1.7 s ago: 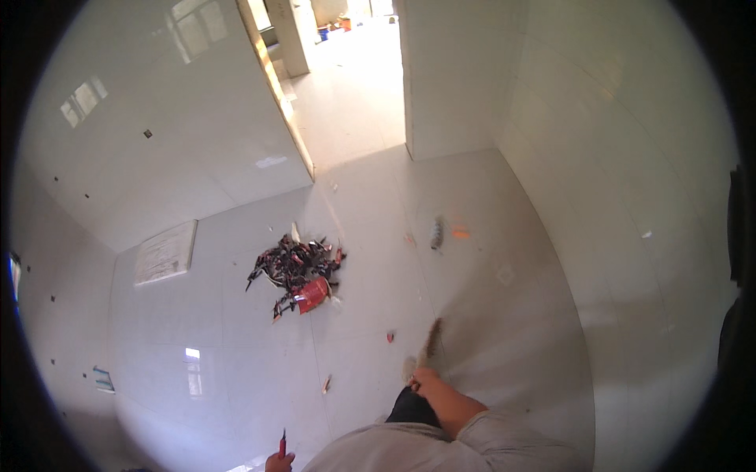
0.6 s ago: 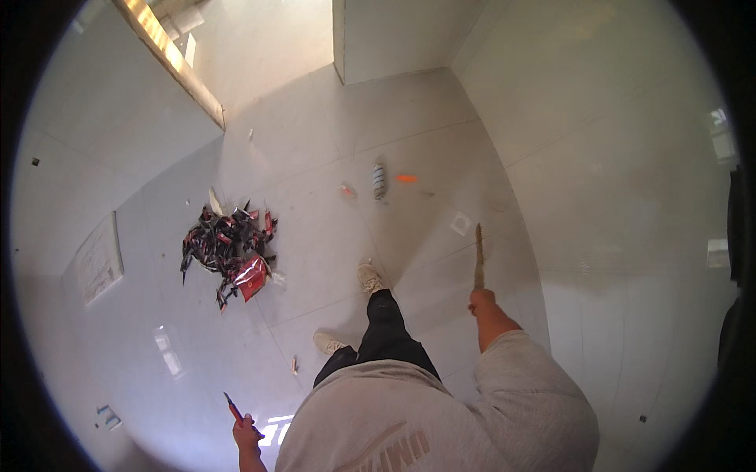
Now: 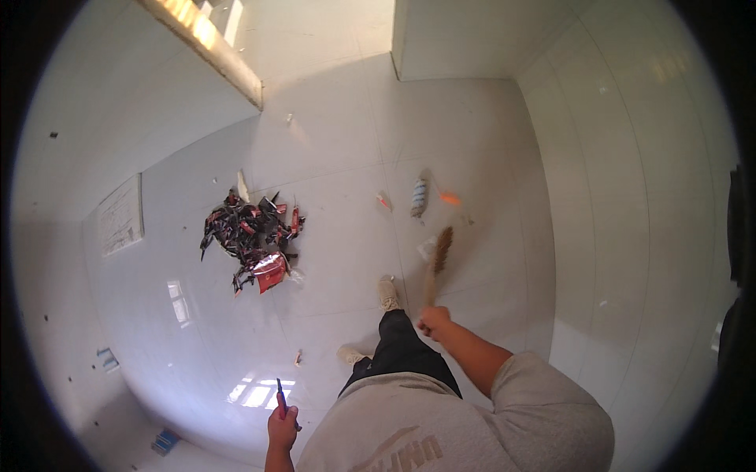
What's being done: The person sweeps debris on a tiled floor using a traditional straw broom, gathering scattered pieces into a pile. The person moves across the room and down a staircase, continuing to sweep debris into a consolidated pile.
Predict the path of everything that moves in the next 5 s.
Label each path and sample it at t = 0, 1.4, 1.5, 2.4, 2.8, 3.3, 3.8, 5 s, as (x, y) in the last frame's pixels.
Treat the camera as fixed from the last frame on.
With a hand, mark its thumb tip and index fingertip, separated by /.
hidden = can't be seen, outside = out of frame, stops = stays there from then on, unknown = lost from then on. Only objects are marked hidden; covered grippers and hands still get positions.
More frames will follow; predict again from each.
straw broom: (437, 269) (345, 394) (347, 398) (272, 350) (265, 230) (276, 144) (233, 306) (181, 231)
red utility knife: (281, 402) (363, 464) (367, 467) outside (307, 433) (280, 414) (267, 409) (219, 385)
pile of black and red tape scraps: (248, 230) (248, 230) (248, 230) (248, 230) (249, 203) (289, 67) (317, 52) (317, 52)
red packaging bag: (270, 273) (270, 273) (270, 273) (270, 273) (288, 200) (386, 66) stops
left hand: (295, 409)/(295, 414) (371, 462)/(378, 466) (374, 466)/(381, 469) outside (316, 434)/(322, 438) (289, 415)/(297, 423) (273, 410)/(284, 419) (221, 383)/(229, 391)
right hand: (421, 309)/(420, 312) (370, 385)/(377, 380) (373, 388)/(379, 383) (296, 340)/(294, 333) (308, 220)/(307, 213) (331, 172)/(334, 160) (273, 285)/(269, 276) (200, 214)/(204, 213)

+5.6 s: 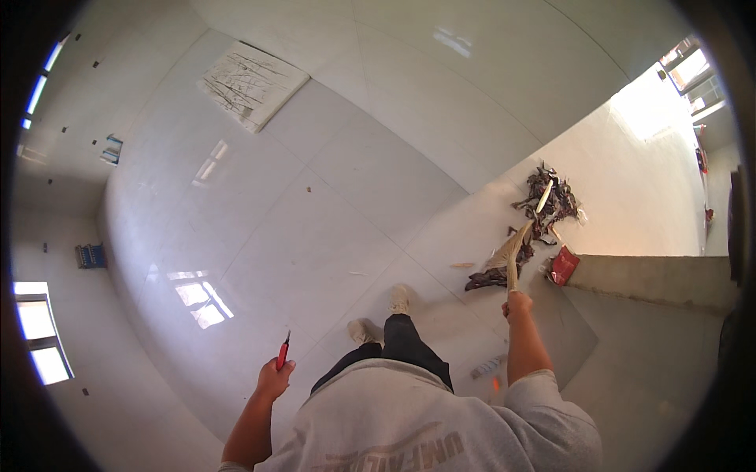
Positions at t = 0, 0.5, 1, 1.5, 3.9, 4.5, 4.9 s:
straw broom: (513, 253) (352, 305) (460, 300) (574, 259) (641, 188) (592, 136) (592, 116)
red utility knife: (282, 354) (268, 385) (269, 384) (416, 301) (572, 154) (582, 105) (553, 112)
pile of black and red tape scraps: (549, 203) (547, 205) (547, 205) (547, 205) (619, 166) (616, 160) (616, 160)
red packaging bag: (563, 265) (563, 265) (563, 265) (563, 265) (627, 189) (624, 182) (624, 182)
crumpled white scrap: (543, 197) (549, 205) (549, 205) (549, 205) (651, 163) (632, 170) (632, 170)
left hand: (292, 364)/(289, 371) (277, 394)/(275, 401) (280, 391)/(278, 397) (419, 318)/(405, 322) (578, 166)/(567, 166) (586, 113)/(580, 114) (560, 123)/(553, 122)
right hand: (511, 292)/(509, 294) (395, 336)/(396, 332) (495, 325)/(496, 328) (543, 343)/(546, 345) (630, 209)/(628, 211) (604, 164)/(599, 165) (599, 139)/(596, 142)

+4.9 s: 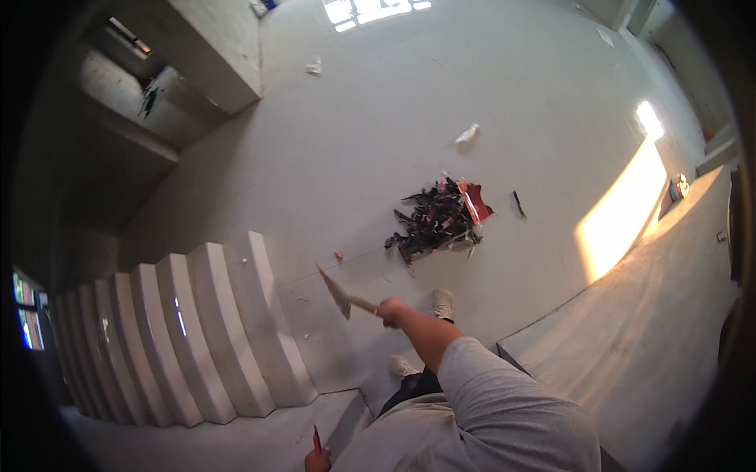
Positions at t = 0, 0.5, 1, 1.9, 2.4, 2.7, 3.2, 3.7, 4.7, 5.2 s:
straw broom: (347, 299) (516, 215) (508, 218) (425, 188) (377, 165) (468, 118) (558, 190) (468, 172) (244, 128) (185, 125)
red utility knife: (317, 441) (330, 354) (314, 354) (248, 294) (241, 282) (273, 211) (297, 165) (307, 113) (224, 207) (248, 227)
pile of black and red tape scraps: (437, 221) (514, 219) (593, 246) stops
red packaging bag: (475, 203) (535, 207) hidden hidden hidden hidden hidden hidden hidden hidden
crumpled white scrap: (468, 135) (468, 135) (468, 135) (468, 135) (468, 135) (478, 128) (569, 270) stops
small red scrap: (339, 256) (387, 190) (390, 177) (390, 177) (390, 177) hidden hidden hidden hidden hidden
left hand: (329, 448)/(326, 447) (343, 363)/(340, 371) (325, 360)/(321, 371) (254, 301)/(255, 308) (248, 287)/(245, 294) (278, 218)/(273, 221) (294, 173)/(297, 162) (302, 123)/(295, 128) (228, 201)/(234, 211) (283, 195)/(297, 192)
right hand: (382, 316)/(385, 316) (528, 247)/(529, 251) (522, 274)/(522, 271) (443, 234)/(448, 232) (409, 180)/(413, 181) (488, 148)/(488, 152) (514, 216)/(513, 223) (428, 230)/(429, 239) (239, 118)/(244, 116) (214, 137)/(217, 133)

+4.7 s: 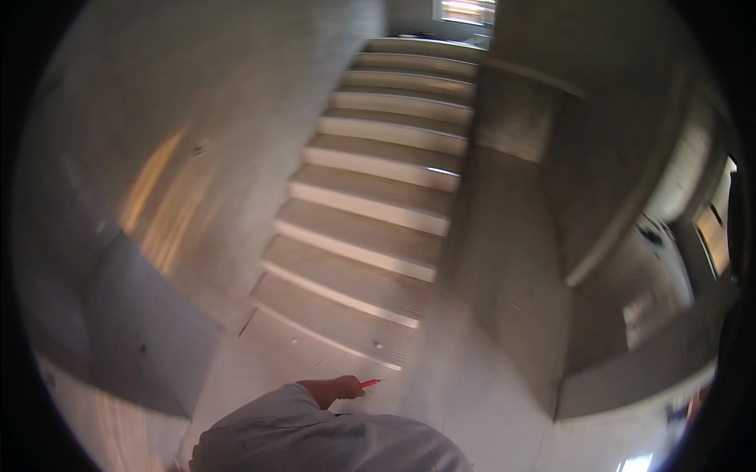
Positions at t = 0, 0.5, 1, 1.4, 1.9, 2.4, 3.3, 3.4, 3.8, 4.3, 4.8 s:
straw broom: (423, 452) (514, 358) (457, 330) (521, 315) (572, 323) (598, 292) (636, 280) (641, 287) (659, 289) (665, 275) (672, 251)
red utility knife: (367, 383) (337, 395) (311, 403) (366, 332) (473, 292) (519, 269) (573, 248) (583, 249) (638, 215) (624, 223) (641, 212)
left hand: (365, 394)/(356, 393) (336, 442)/(329, 453) (320, 421)/(319, 404) (369, 347)/(366, 351) (494, 303)/(487, 308) (519, 277)/(511, 275) (577, 252)/(571, 254) (585, 252)/(580, 253) (639, 217)/(635, 219) (627, 226)/(624, 228) (643, 213)/(639, 215)
right hand: (459, 440)/(459, 445) (470, 396)/(472, 400) (483, 402)/(491, 400) (516, 404)/(519, 413) (569, 363)/(572, 372) (596, 319)/(596, 332) (635, 301)/(635, 307) (641, 305)/(642, 312) (655, 287)/(655, 294) (667, 283)/(666, 287) (672, 259)/(671, 260)

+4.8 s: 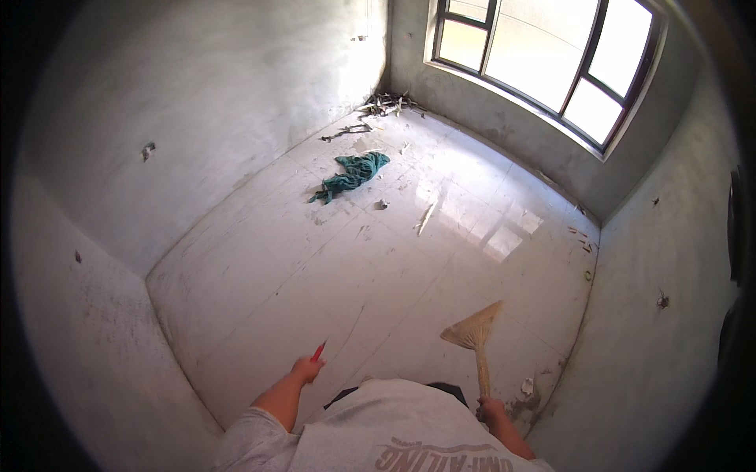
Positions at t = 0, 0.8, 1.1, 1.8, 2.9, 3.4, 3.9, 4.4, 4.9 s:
straw broom: (478, 342) (420, 216) (397, 188) (427, 164) (422, 103) (390, 90) (359, 89) (345, 106) (372, 84)
red utility knife: (318, 353) (331, 272) (328, 215) (329, 173) (354, 109) (358, 114) (357, 108) (343, 108) (345, 97)
long twisted dark tape strip: (347, 131) (347, 131) (347, 131) (347, 131) (347, 131) (347, 131) (347, 131) (347, 131) (372, 118)
left hand: (324, 361)/(316, 365) (340, 275)/(336, 283) (336, 215)/(331, 227) (338, 174)/(334, 181) (360, 109)/(356, 116) (364, 112)/(362, 118) (362, 106)/(364, 111) (350, 105)/(352, 108) (350, 95)/(351, 98)
right hand: (479, 399)/(478, 402) (459, 227)/(458, 226) (430, 196)/(431, 199) (442, 174)/(445, 179) (439, 109)/(441, 114) (419, 92)/(423, 95) (387, 85)/(389, 88) (364, 101)/(361, 104) (391, 82)/(390, 84)

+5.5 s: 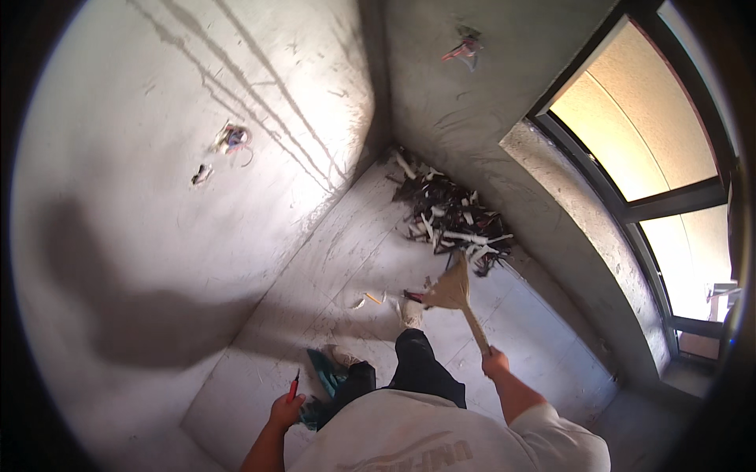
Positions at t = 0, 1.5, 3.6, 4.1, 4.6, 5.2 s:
straw broom: (462, 302) (508, 363) (470, 463) outside (534, 402) (572, 366)
red utility knife: (293, 389) (264, 260) (442, 425) (449, 420) (521, 373) (482, 377)
pile of black and white strips: (452, 215) (523, 362) (514, 468) outside (508, 452) (508, 452)
left hand: (301, 395)/(298, 403) (267, 272)/(259, 278) (432, 432)/(424, 429) (437, 429)/(429, 425) (514, 383)/(505, 378) (478, 390)/(466, 393)
right hand: (485, 351)/(489, 348) (482, 387)/(484, 389) outside outside (495, 443)/(498, 439) (550, 402)/(550, 397)

